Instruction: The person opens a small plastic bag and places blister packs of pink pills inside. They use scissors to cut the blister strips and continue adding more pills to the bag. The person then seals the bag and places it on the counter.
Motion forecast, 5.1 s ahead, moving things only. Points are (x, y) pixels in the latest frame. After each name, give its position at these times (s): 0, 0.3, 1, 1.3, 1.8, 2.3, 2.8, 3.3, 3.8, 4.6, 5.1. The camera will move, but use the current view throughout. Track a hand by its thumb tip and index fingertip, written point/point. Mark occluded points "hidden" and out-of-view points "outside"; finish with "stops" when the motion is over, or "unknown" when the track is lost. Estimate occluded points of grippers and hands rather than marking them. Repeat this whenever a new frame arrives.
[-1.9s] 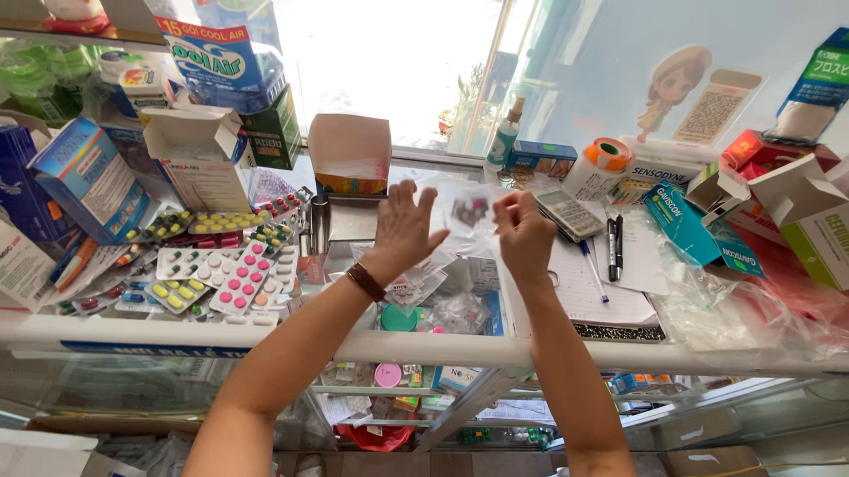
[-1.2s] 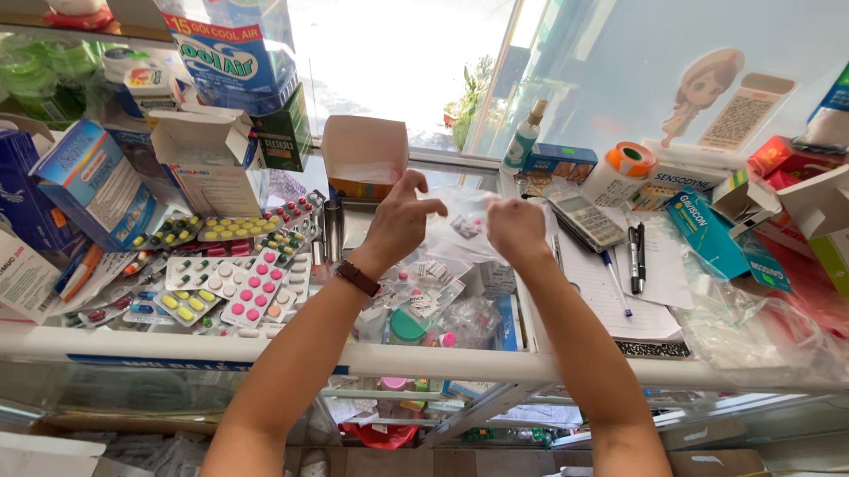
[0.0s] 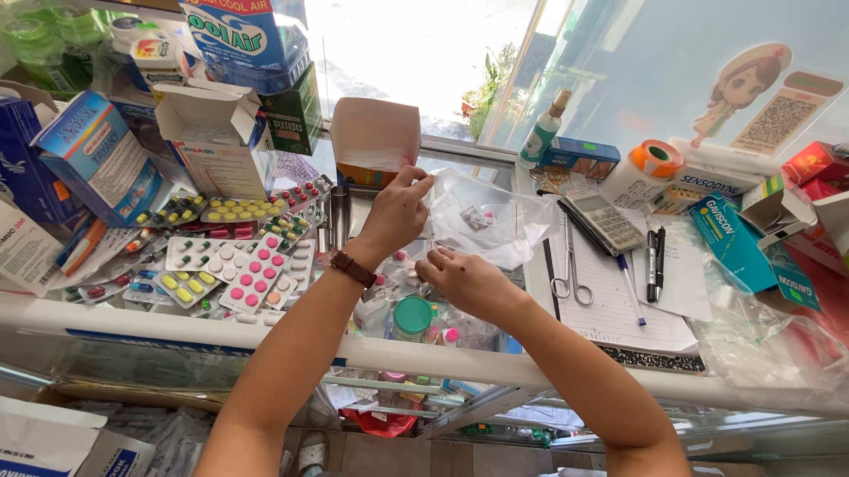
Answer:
clear plastic bag: (488, 221) (467, 215) (487, 218) (484, 216) (485, 215) (460, 215) (468, 210) (470, 211) (475, 210) (462, 209) (462, 209)
small zip pouch of cut blisters: (438, 257) (478, 220) (473, 208) (473, 208) (473, 208) hidden hidden hidden hidden hidden hidden
small zip pouch of cut blisters: (401, 272) (401, 272) (401, 272) (389, 278) (396, 272) (476, 209) (487, 204) (479, 205) (482, 207) (478, 219) (476, 223)
left hand: (419, 203)/(432, 178) (419, 204)/(434, 176) (419, 202)/(435, 174) (417, 203)/(433, 177) (417, 205)/(431, 179) (415, 203)/(430, 175) (418, 209)/(440, 166) (414, 228)/(444, 203) (456, 220)/(449, 179) (455, 220)/(452, 221) (459, 222)/(449, 225)
right hand: (435, 280)/(423, 265) (489, 221)/(475, 203) (420, 282)/(419, 262) (399, 296)/(387, 270) (410, 282)/(400, 262) (488, 214)/(492, 215) (500, 217)/(492, 211) (492, 225)/(493, 204) (501, 198)/(500, 198) (498, 200)/(494, 203) (495, 202)/(489, 203)

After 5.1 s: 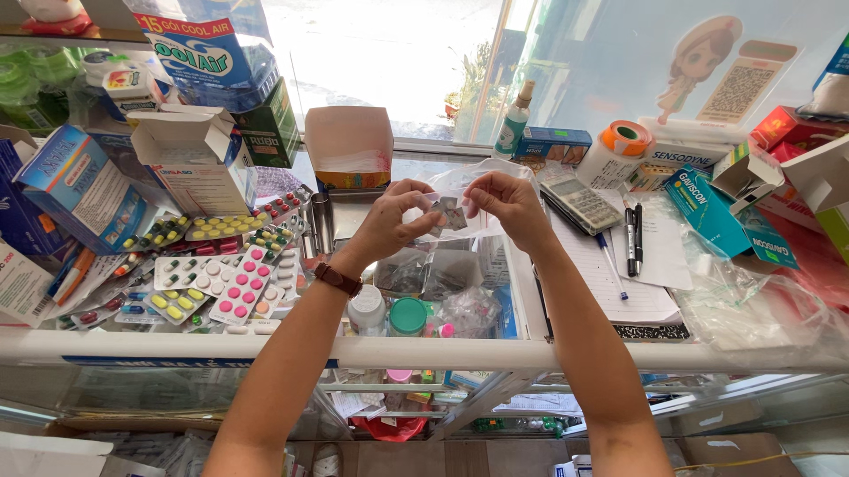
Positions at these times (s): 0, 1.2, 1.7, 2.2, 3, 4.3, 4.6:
small zip pouch of cut blisters: (450, 213) (445, 210) (456, 202) (455, 209) (444, 208) (436, 186) (437, 187)
grey calculator: (582, 205) (582, 205) (582, 205) (582, 205) (582, 205) (599, 178) (598, 163)
left hand: (439, 218)/(431, 222) (397, 218)/(395, 181) (409, 229)/(429, 191) (399, 227)/(404, 192) (437, 219)/(426, 212) (425, 205)/(413, 204) (424, 206)/(413, 203)
right hand: (472, 195)/(467, 197) (463, 196)/(465, 186) (477, 188)/(480, 179) (476, 196)/(477, 188) (464, 198)/(464, 194) (579, 193)/(608, 163) (584, 182)/(611, 144)

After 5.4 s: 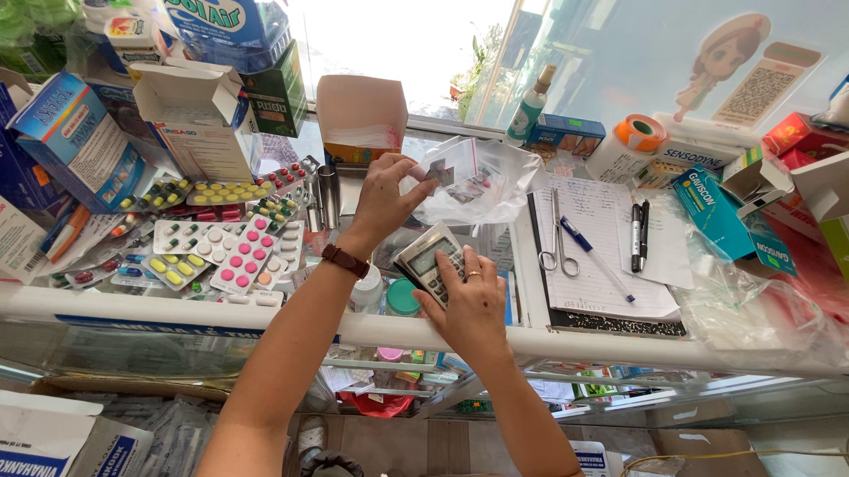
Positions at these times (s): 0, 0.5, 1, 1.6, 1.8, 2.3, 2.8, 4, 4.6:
small zip pouch of cut blisters: (440, 171) (454, 180) (468, 182) hidden hidden hidden hidden hidden hidden
grey calculator: (435, 264) (435, 264) (438, 269) (589, 192) (591, 198) (598, 206) stops
metal scissors: (557, 240) (557, 240) (557, 240) (557, 240) (557, 240) (563, 245) (579, 237) (443, 346) (436, 365)
blister pack of pink pills: (244, 257) (244, 257) (244, 257) (244, 257) (244, 257) (244, 257) (255, 250) (414, 298) (321, 281)
left hand: (434, 185)/(421, 180) (440, 193)/(431, 183) (444, 214)/(449, 180) (435, 220)/(429, 213) (426, 225)/(421, 216) (447, 220)/(443, 203) (264, 273)/(223, 244) (407, 308)/(413, 284) (286, 244)/(278, 212)
right hand: (417, 295)/(440, 253) (423, 306)/(441, 249) (427, 311)/(439, 246) (568, 207)/(598, 174) (578, 210)/(592, 201) (571, 274)/(577, 244) (579, 278)/(599, 265) (442, 382)/(430, 389) (445, 396)/(423, 401)

